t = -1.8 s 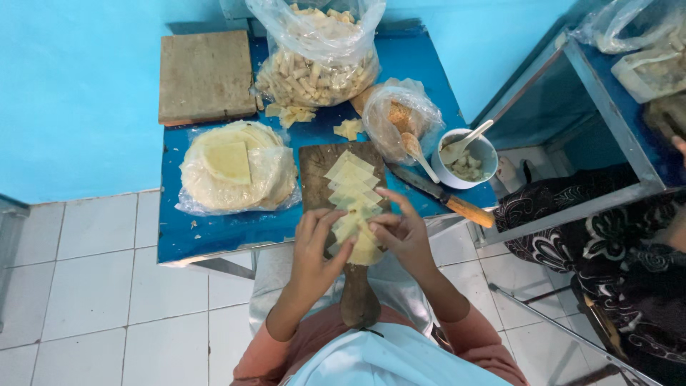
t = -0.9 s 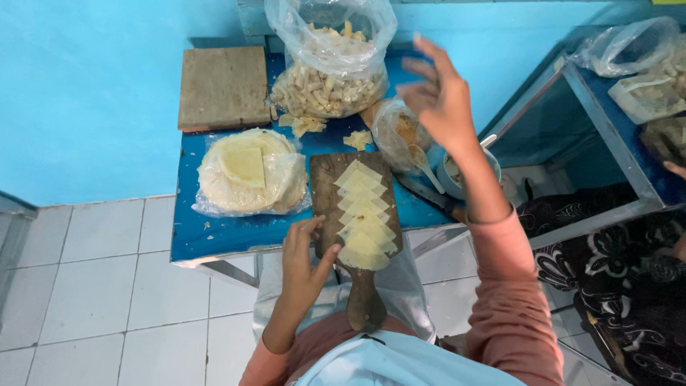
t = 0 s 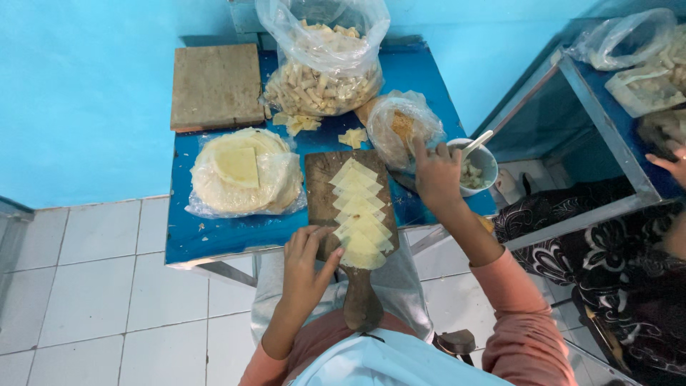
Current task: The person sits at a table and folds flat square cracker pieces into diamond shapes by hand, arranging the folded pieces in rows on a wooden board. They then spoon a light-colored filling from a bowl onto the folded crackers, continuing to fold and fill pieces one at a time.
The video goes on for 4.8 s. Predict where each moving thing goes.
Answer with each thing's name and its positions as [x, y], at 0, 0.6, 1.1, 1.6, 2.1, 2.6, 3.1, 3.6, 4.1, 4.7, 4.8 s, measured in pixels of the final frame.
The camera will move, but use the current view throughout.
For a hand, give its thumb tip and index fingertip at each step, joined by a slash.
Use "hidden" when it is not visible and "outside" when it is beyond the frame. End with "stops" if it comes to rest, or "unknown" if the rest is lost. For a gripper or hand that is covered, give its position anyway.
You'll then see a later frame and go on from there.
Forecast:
white plastic filling spoon: [414, 150] [416, 142] [415, 147] [414, 139] [426, 140] [407, 191] [378, 250] [381, 247] [415, 159] stops
left hand: [341, 251]/[331, 229] [343, 254]/[332, 233] [342, 255]/[332, 236] [344, 255]/[335, 237] [347, 260]/[333, 241] [342, 257]/[334, 249] [342, 251]/[337, 245] [344, 250]/[339, 246] [349, 256]/[351, 247] [349, 263]/[352, 253] [349, 262]/[353, 252]
right hand: [425, 165]/[417, 137] [420, 143]/[425, 118] [419, 160]/[419, 127] [415, 147]/[413, 117] [447, 136]/[462, 112] [437, 185]/[446, 158] [397, 260]/[406, 247] [402, 262]/[400, 259] [396, 201]/[409, 170] [376, 258]/[372, 247] [370, 257]/[366, 245]

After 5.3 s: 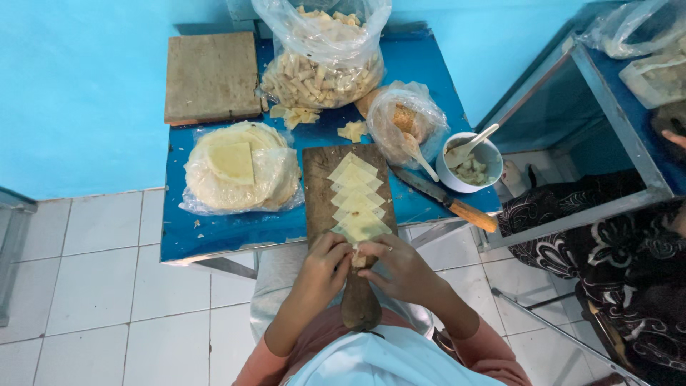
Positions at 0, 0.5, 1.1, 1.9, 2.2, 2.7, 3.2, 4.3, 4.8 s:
white plastic filling spoon: [419, 157] [419, 157] [419, 157] [419, 157] [419, 157] [419, 157] [419, 157] [419, 157] [420, 141]
thin yellow pastry wrapper: [359, 251] [358, 249] [357, 245] [356, 236] [354, 233] [354, 231] [358, 243] outside hidden
left hand: [348, 258]/[351, 249] [349, 258]/[353, 250] [349, 255]/[351, 246] [346, 243]/[349, 237] [346, 243]/[348, 234] [348, 232]/[346, 220] [345, 249]/[348, 237] [343, 249]/[346, 230] [349, 244]/[336, 227]
right hand: [364, 270]/[363, 246] [363, 261]/[363, 239] [362, 256]/[360, 229] [362, 244]/[357, 223] [362, 242]/[356, 222] [362, 235]/[355, 216] [365, 251]/[363, 224] [395, 44]/outside [423, 162]/[421, 133]

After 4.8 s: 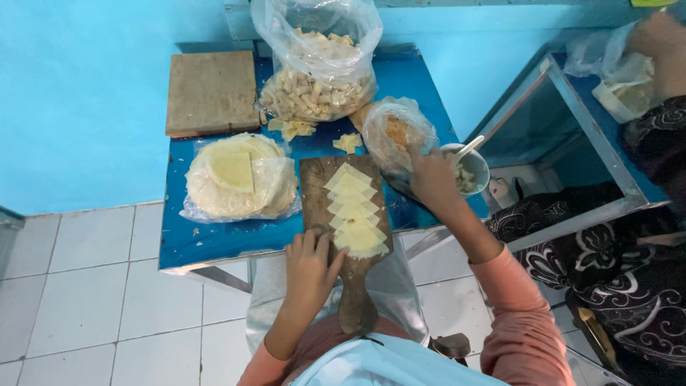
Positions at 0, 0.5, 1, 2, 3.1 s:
white plastic filling spoon: [411, 153] [404, 150] [408, 142] [428, 160] [374, 246]
right hand: [414, 174]/[411, 146] [409, 160]/[410, 134] [410, 137]/[414, 112] [452, 161]/[469, 132] [398, 263]/[395, 259]

